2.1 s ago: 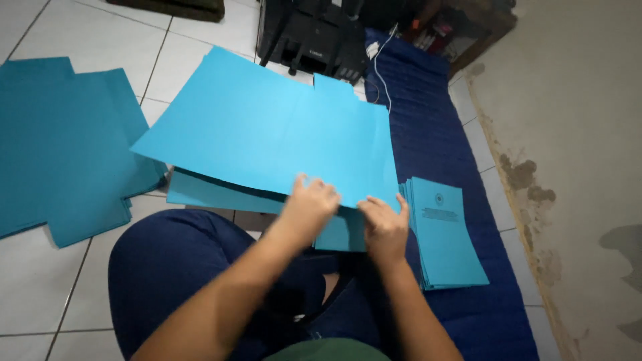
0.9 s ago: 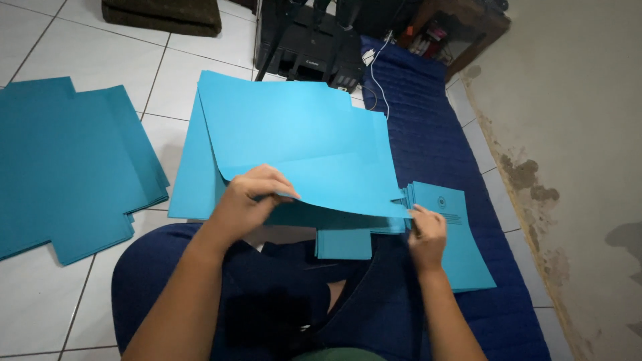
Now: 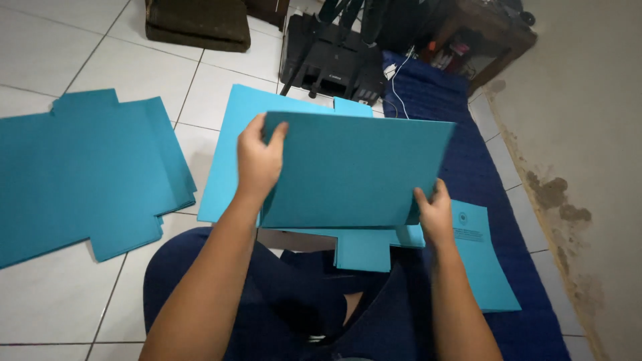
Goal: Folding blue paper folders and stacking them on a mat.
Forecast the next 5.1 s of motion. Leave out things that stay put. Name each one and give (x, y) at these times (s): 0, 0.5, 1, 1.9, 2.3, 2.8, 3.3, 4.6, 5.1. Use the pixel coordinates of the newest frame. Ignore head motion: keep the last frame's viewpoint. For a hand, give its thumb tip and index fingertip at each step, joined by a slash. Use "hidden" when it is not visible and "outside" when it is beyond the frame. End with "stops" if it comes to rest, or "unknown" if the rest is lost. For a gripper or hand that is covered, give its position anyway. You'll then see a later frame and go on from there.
blue paper folder: (353, 170) (341, 188) (341, 190) (329, 188) (335, 186) (341, 182) (431, 194) (469, 256) (472, 253)
left hand: (283, 127)/(280, 124) (312, 185)/(293, 154) (290, 171)/(280, 153) (320, 240)/(322, 211) (316, 232)/(320, 214) (315, 218)/(324, 215) (399, 237)/(395, 230) (584, 309)/(591, 326) (549, 261)/(538, 278)
right hand: (416, 187)/(422, 175) (390, 197)/(392, 180) (310, 162)/(310, 144) (376, 208)/(392, 192) (324, 217)/(336, 193) (416, 243)/(433, 222) (446, 290)/(455, 277) (509, 298)/(530, 296) (461, 274)/(469, 264)

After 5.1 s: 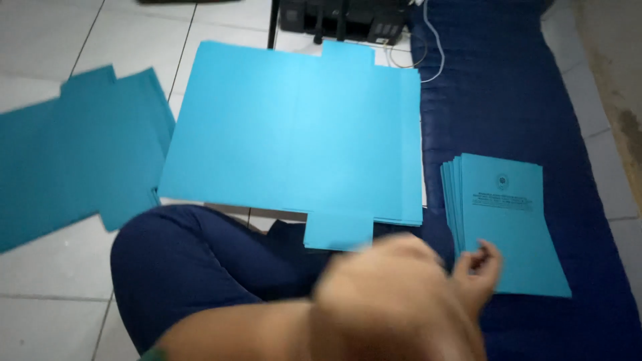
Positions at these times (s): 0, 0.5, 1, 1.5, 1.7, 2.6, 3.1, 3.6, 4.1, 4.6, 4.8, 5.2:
blue paper folder: (296, 135) (277, 128) (267, 126) (267, 132) (260, 129) (262, 123) (259, 122) (240, 122) (232, 119) (239, 134) (227, 133) (216, 132)
left hand: (439, 305)/(439, 320) (297, 194)/(312, 185) (304, 230)/(310, 195) (307, 227)/(316, 194) (317, 221)/(320, 207) (312, 194)/(313, 191) (313, 202)/(313, 206) (299, 189)/(301, 195) (306, 200)/(313, 195) (303, 204)/(310, 197) (305, 205)/(310, 198) (309, 228)/(313, 225)
right hand: (467, 252)/(478, 241) (362, 245)/(365, 233) (330, 255)/(329, 218) (335, 228)/(334, 220) (337, 213)/(334, 216) (337, 213)/(339, 184) (344, 209)/(332, 196) (359, 199)/(349, 193) (341, 212)/(335, 206) (355, 200)/(380, 187) (351, 205)/(372, 184) (319, 210)/(316, 203)

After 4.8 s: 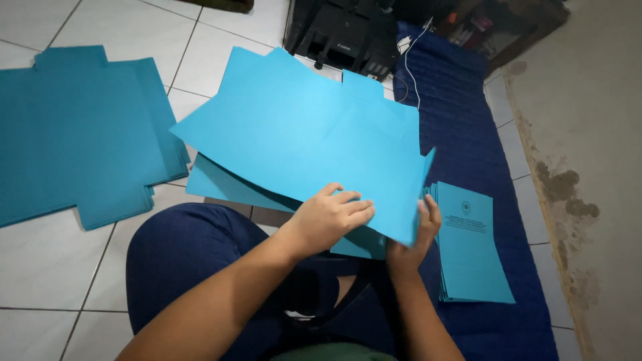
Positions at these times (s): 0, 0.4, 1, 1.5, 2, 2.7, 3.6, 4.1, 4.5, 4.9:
blue paper folder: (311, 145) (309, 144) (323, 162) (354, 173) (366, 155) (337, 168) (342, 170) (336, 170) stops
left hand: (363, 215)/(372, 210) (375, 236)/(377, 233) (374, 242)/(373, 253) (340, 197)/(347, 201) (298, 115)/(292, 111) (321, 167)/(304, 135) (315, 162)/(288, 136) (347, 237)/(327, 176) (329, 230)/(307, 172) (329, 232)/(315, 184)
right hand: (400, 218)/(420, 202) (374, 221)/(371, 215) (454, 217)/(442, 205) (427, 211)/(443, 188) (436, 173)/(439, 162) (351, 169)/(351, 149) (373, 181)/(391, 163) (348, 187)/(355, 163) (332, 136)/(341, 116) (385, 195)/(405, 177)

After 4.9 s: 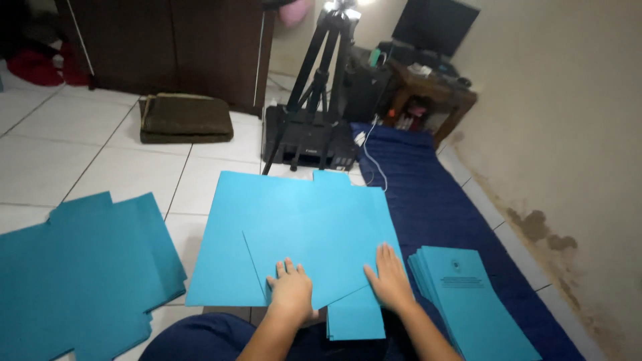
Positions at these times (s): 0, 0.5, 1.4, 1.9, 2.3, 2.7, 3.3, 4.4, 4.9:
blue paper folder: (316, 256) (351, 200) (468, 270) (475, 304) stops
blue paper folder: (251, 206) (251, 206) (251, 206) (251, 206) (251, 206) (301, 241) (294, 234) (297, 239) (283, 230)
left hand: (317, 313)/(296, 268) (305, 256)/(306, 250) (443, 312)/(437, 310) (470, 333)/(446, 320) (459, 356)/(447, 347) (376, 316)/(376, 300) (330, 352)/(333, 302) (341, 303)/(345, 281) (330, 291)/(337, 280)
right hand: (365, 266)/(380, 245) (380, 287)/(378, 289) (501, 336)/(508, 329) outside/(505, 360) outside/(516, 357) (442, 332)/(440, 320) (366, 343)/(358, 315) (374, 296)/(357, 283) (360, 301)/(356, 297)

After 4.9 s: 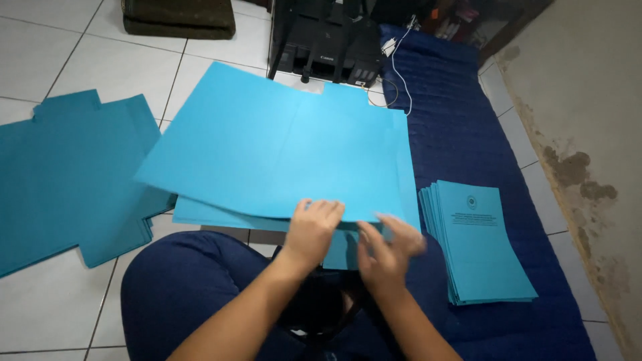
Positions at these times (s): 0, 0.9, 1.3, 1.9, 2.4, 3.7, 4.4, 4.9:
blue paper folder: (286, 150) (297, 154) (308, 157) (340, 171) (326, 181) (322, 182) (386, 149) (496, 230)
left hand: (333, 221)/(340, 211) (342, 228)/(356, 233) (277, 212)/(305, 215) (250, 145)/(253, 142) (285, 169)/(267, 142) (303, 240)/(306, 211) (358, 230)/(339, 203) (466, 270)/(451, 251)
right hand: (363, 235)/(360, 232) (378, 224)/(361, 213) (441, 204)/(434, 201) (410, 175)/(412, 171) (379, 175)/(383, 159) (377, 206)/(397, 191) (421, 258)/(420, 265) (525, 293)/(533, 286)

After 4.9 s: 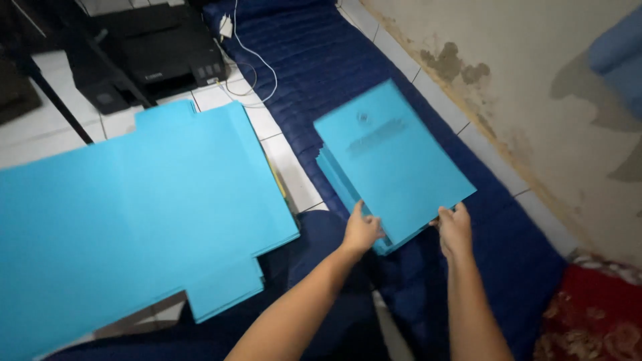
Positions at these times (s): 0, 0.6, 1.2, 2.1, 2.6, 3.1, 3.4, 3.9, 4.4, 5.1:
blue paper folder: (393, 162) (389, 182) (340, 222) stops
blue paper folder: (130, 221) (130, 221) (170, 196) (172, 180) (178, 181) (169, 182) (155, 187) (168, 188) (181, 205) (233, 214)
left hand: (377, 218)/(361, 205) (381, 239)/(381, 233) (205, 331)/(194, 270) (182, 270)/(181, 272) (195, 276)/(189, 270) (176, 272)/(177, 276) (159, 269)/(161, 260) (149, 291)/(149, 287) outside outside
right hand: (439, 209)/(445, 198) (427, 223)/(433, 216) (239, 303)/(223, 275) (228, 264)/(213, 241) (236, 256)/(207, 253) (238, 258)/(216, 258) (223, 280)/(207, 275) (202, 280)/(189, 267) (234, 254)/(218, 252) (292, 201)/(286, 179)

